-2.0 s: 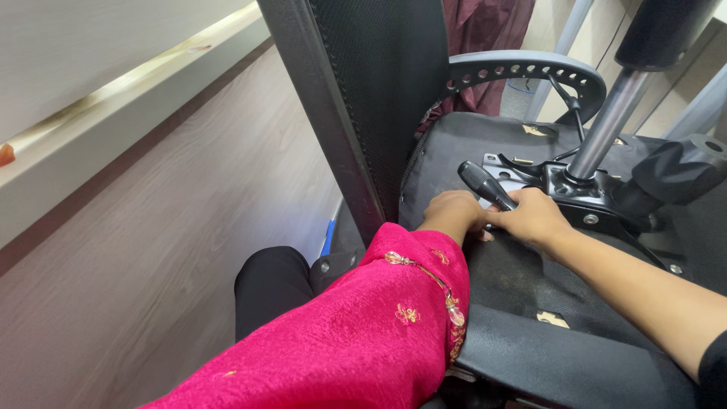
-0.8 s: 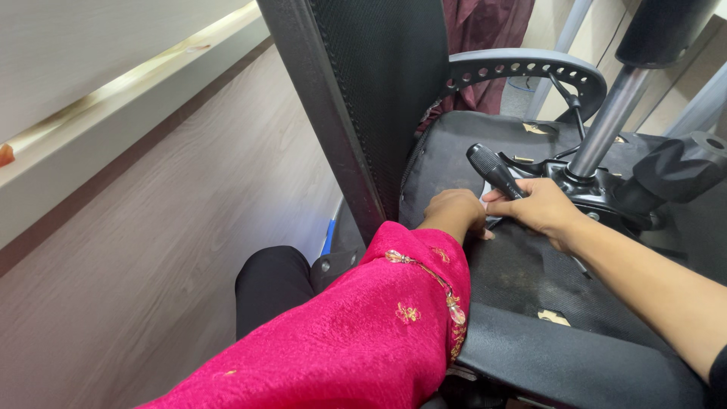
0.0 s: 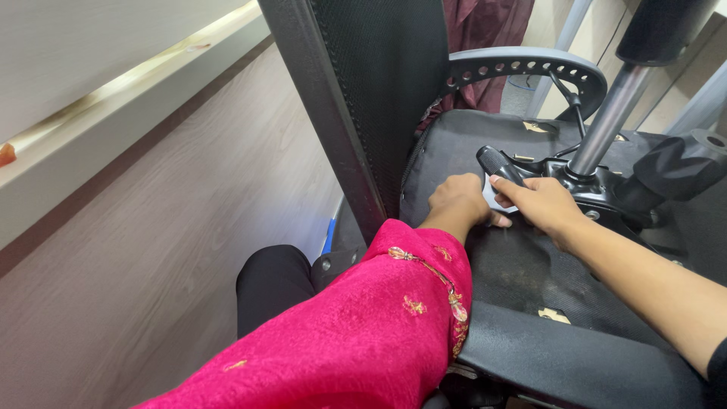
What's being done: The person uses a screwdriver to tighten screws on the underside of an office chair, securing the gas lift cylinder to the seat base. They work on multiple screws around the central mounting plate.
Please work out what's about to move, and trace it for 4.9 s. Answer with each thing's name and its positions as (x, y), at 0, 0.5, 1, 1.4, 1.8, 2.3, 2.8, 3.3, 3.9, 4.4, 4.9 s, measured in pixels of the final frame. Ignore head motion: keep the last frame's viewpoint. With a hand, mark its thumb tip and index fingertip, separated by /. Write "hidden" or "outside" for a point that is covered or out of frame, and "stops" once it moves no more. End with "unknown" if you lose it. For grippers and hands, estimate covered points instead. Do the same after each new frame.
left hand: (505, 226)/(473, 198) (491, 227)/(482, 196) (506, 216)/(479, 194) (492, 210)/(492, 206) (507, 211)/(475, 197) (493, 220)/(486, 197) (500, 217)/(481, 201) (521, 214)/(483, 203) (502, 213)/(480, 197) (493, 222)/(484, 200) (512, 207)/(478, 199)

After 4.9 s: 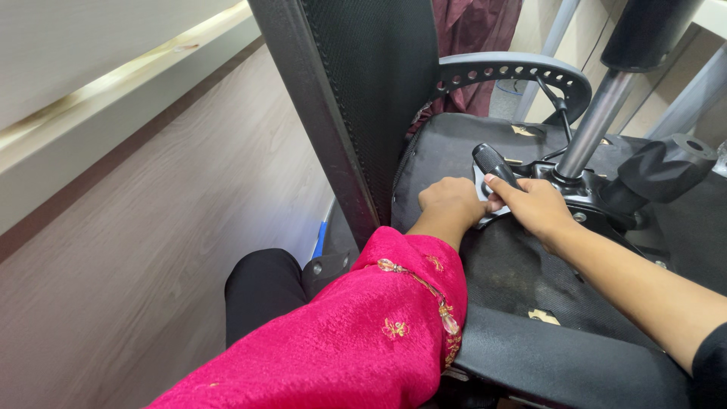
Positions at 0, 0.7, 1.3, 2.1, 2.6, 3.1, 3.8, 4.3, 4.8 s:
left hand: (501, 210)/(467, 201) (501, 214)/(476, 201) (480, 226)/(479, 203) (482, 228)/(476, 203) (487, 225)/(469, 207) (492, 224)/(469, 207) (478, 219)/(469, 209) (504, 216)/(481, 207) (478, 220)/(476, 206)

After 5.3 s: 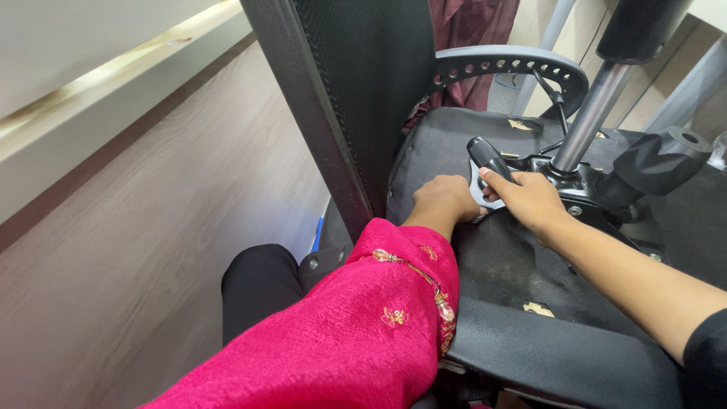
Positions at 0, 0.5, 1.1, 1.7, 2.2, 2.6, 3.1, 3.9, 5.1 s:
black-handled screwdriver: (495, 164) (493, 163) (495, 156) (517, 125) (525, 111) (523, 112) (513, 116) (496, 118) (502, 116)
left hand: (485, 214)/(461, 198) (471, 217)/(468, 197) (476, 217)/(462, 193) (460, 208)/(461, 195) (464, 200)/(467, 197) (464, 219)/(468, 205) (465, 219)/(469, 204) (494, 175)/(486, 160) (504, 163)/(494, 139)
right hand: (485, 173)/(488, 193) (484, 172)/(488, 194) (488, 166)/(487, 188) (504, 146)/(511, 159) (505, 130)/(515, 125) (503, 133)/(513, 128) (484, 143)/(498, 119) (498, 139)/(495, 135) (492, 141)/(506, 139)

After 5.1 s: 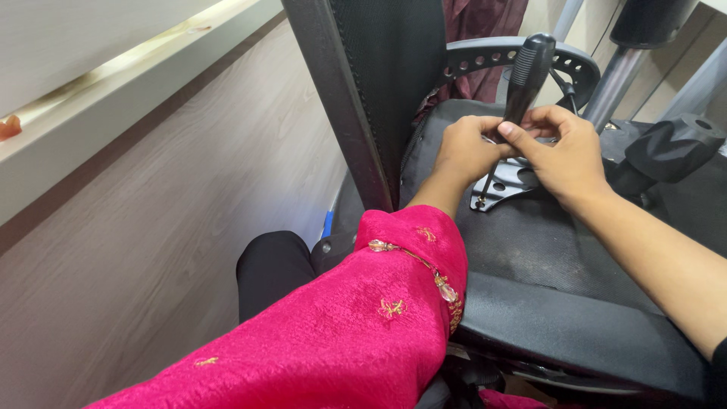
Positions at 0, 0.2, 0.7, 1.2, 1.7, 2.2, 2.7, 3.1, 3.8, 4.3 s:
black-handled screwdriver: (517, 106) (525, 104) (524, 105) (514, 103) (513, 102) (517, 104) (514, 108) (525, 105) (530, 107) (532, 110)
left hand: (518, 153)/(508, 129) (518, 148)/(506, 118) (516, 150)/(510, 127) (518, 144)/(506, 121) (511, 143)/(500, 125) (510, 146)/(502, 125) (513, 160)/(485, 160) (518, 151)/(504, 153) stops
right hand: (507, 130)/(521, 129) (514, 125)/(516, 127) (508, 131)/(522, 130) (515, 129)/(520, 119) (517, 136)/(517, 121) (507, 141)/(510, 122) (516, 130)/(515, 128) (519, 129)/(523, 116) (525, 133)/(514, 119) (508, 143)/(524, 131)

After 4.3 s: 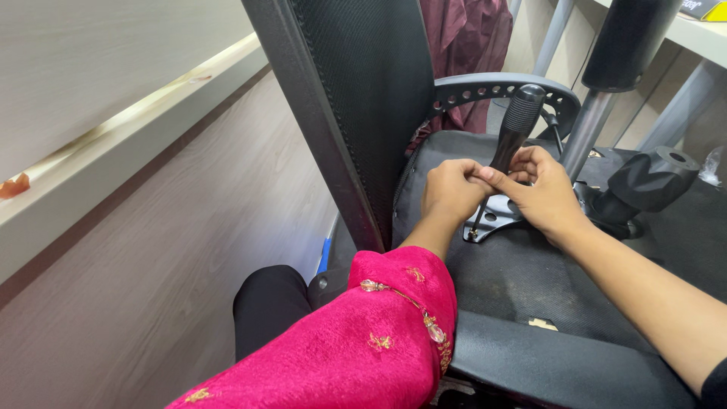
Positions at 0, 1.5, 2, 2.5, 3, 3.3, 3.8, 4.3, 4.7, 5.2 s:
black-handled screwdriver: (509, 142) (499, 143) (507, 141) (495, 140) (501, 140) (496, 139) (489, 140) (487, 140) (501, 142) (493, 140)
left hand: (493, 183)/(484, 178) (499, 187)/(489, 186) (501, 187)/(480, 183) (497, 182)/(483, 180) (497, 184)/(484, 189) (502, 186)/(478, 193) (494, 182)/(480, 189) (494, 184)/(477, 190) (497, 186)/(479, 181) (495, 184)/(482, 180)
right hand: (488, 174)/(503, 161) (495, 165)/(490, 161) (491, 171)/(500, 164) (494, 174)/(496, 166) (500, 162)/(496, 166) (497, 165)/(493, 171) (489, 168)/(484, 166) (493, 166)/(493, 152) (487, 169)/(491, 165) (493, 171)/(490, 160)

